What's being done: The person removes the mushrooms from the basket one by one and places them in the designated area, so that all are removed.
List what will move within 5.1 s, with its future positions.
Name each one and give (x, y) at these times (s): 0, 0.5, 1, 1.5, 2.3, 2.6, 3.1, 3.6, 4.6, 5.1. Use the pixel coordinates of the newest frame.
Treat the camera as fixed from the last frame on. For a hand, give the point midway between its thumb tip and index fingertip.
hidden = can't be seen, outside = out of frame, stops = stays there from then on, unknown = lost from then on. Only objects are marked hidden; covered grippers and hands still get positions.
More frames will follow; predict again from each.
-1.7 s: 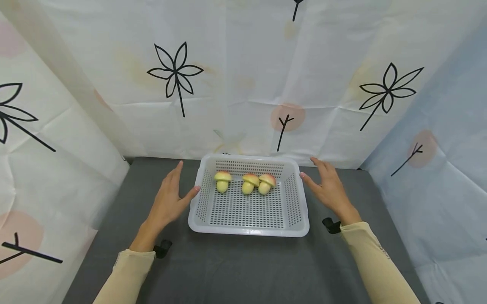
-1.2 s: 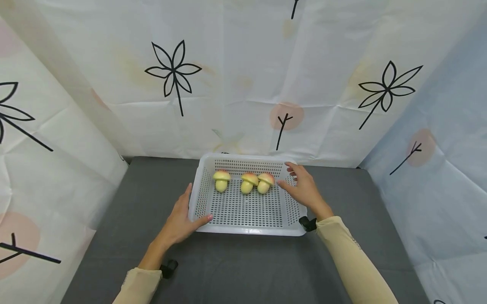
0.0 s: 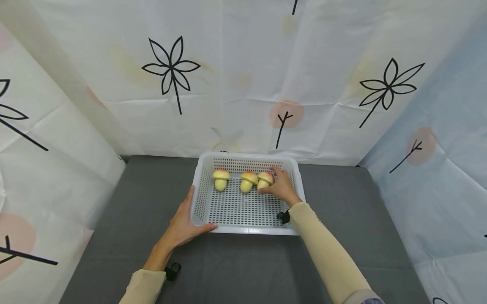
yellow toy mushroom with reddish cap: (265, 181) (265, 181) (264, 181) (265, 177) (283, 173) (301, 172) (318, 179) (316, 189) stops
right hand: (263, 179) (262, 182) (261, 183) (263, 178) (281, 175) (298, 173) (316, 181) (314, 191) stops

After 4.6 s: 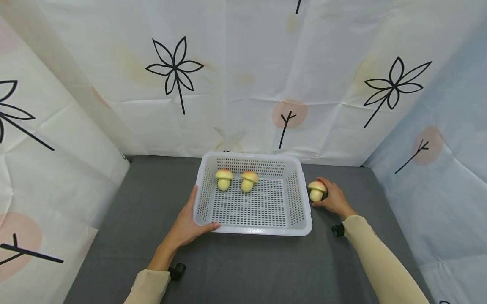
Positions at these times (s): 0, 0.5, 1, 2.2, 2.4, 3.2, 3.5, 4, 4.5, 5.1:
right hand: (316, 192) (316, 192) (316, 192) (324, 180) (323, 178) (285, 172) (273, 171) (257, 174) (249, 179) (247, 181)

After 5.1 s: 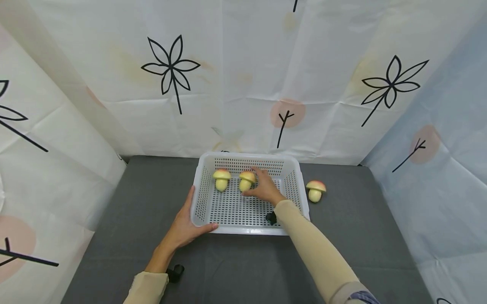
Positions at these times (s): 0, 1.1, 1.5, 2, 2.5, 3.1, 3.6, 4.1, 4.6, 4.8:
yellow toy mushroom with reddish cap: (247, 181) (246, 181) (246, 181) (249, 182) (259, 177) (279, 174) (304, 172) (328, 174) (340, 182) (340, 186)
right hand: (245, 181) (242, 183) (243, 182) (246, 184) (255, 179) (276, 176) (303, 173) (328, 175) (338, 184) (340, 188)

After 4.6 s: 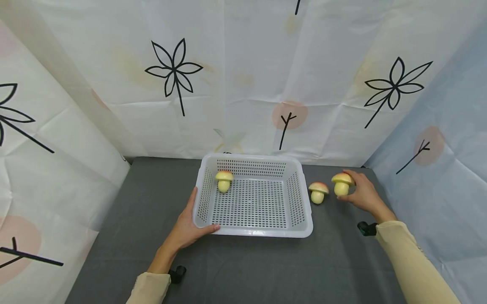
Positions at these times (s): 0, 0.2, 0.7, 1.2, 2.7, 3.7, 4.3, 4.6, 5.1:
yellow toy mushroom with reddish cap: (342, 184) (343, 188) (341, 197) stops
right hand: (341, 185) (342, 190) (341, 199) (339, 198) (333, 186) (307, 177) (277, 175) (262, 177) (242, 179)

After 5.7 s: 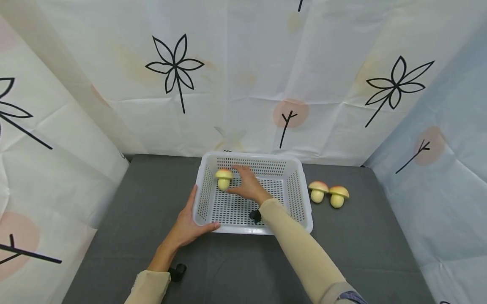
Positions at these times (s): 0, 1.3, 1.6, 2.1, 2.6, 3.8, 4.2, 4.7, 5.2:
yellow toy mushroom with reddish cap: (224, 178) (223, 181) (222, 181) (221, 182) (221, 181) (231, 174) (245, 173) (267, 173) (293, 175)
right hand: (227, 179) (220, 182) (219, 183) (217, 184) (218, 183) (227, 177) (241, 176) (263, 176) (290, 176)

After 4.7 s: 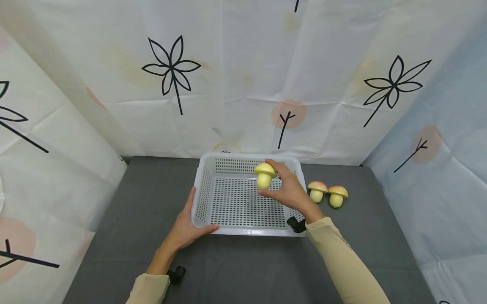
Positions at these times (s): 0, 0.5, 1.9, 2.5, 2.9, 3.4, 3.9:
yellow toy mushroom with reddish cap: (265, 175) (291, 176) (352, 184) (360, 194) (358, 197) stops
right hand: (261, 177) (288, 177) (351, 184) (359, 195) (358, 199) stops

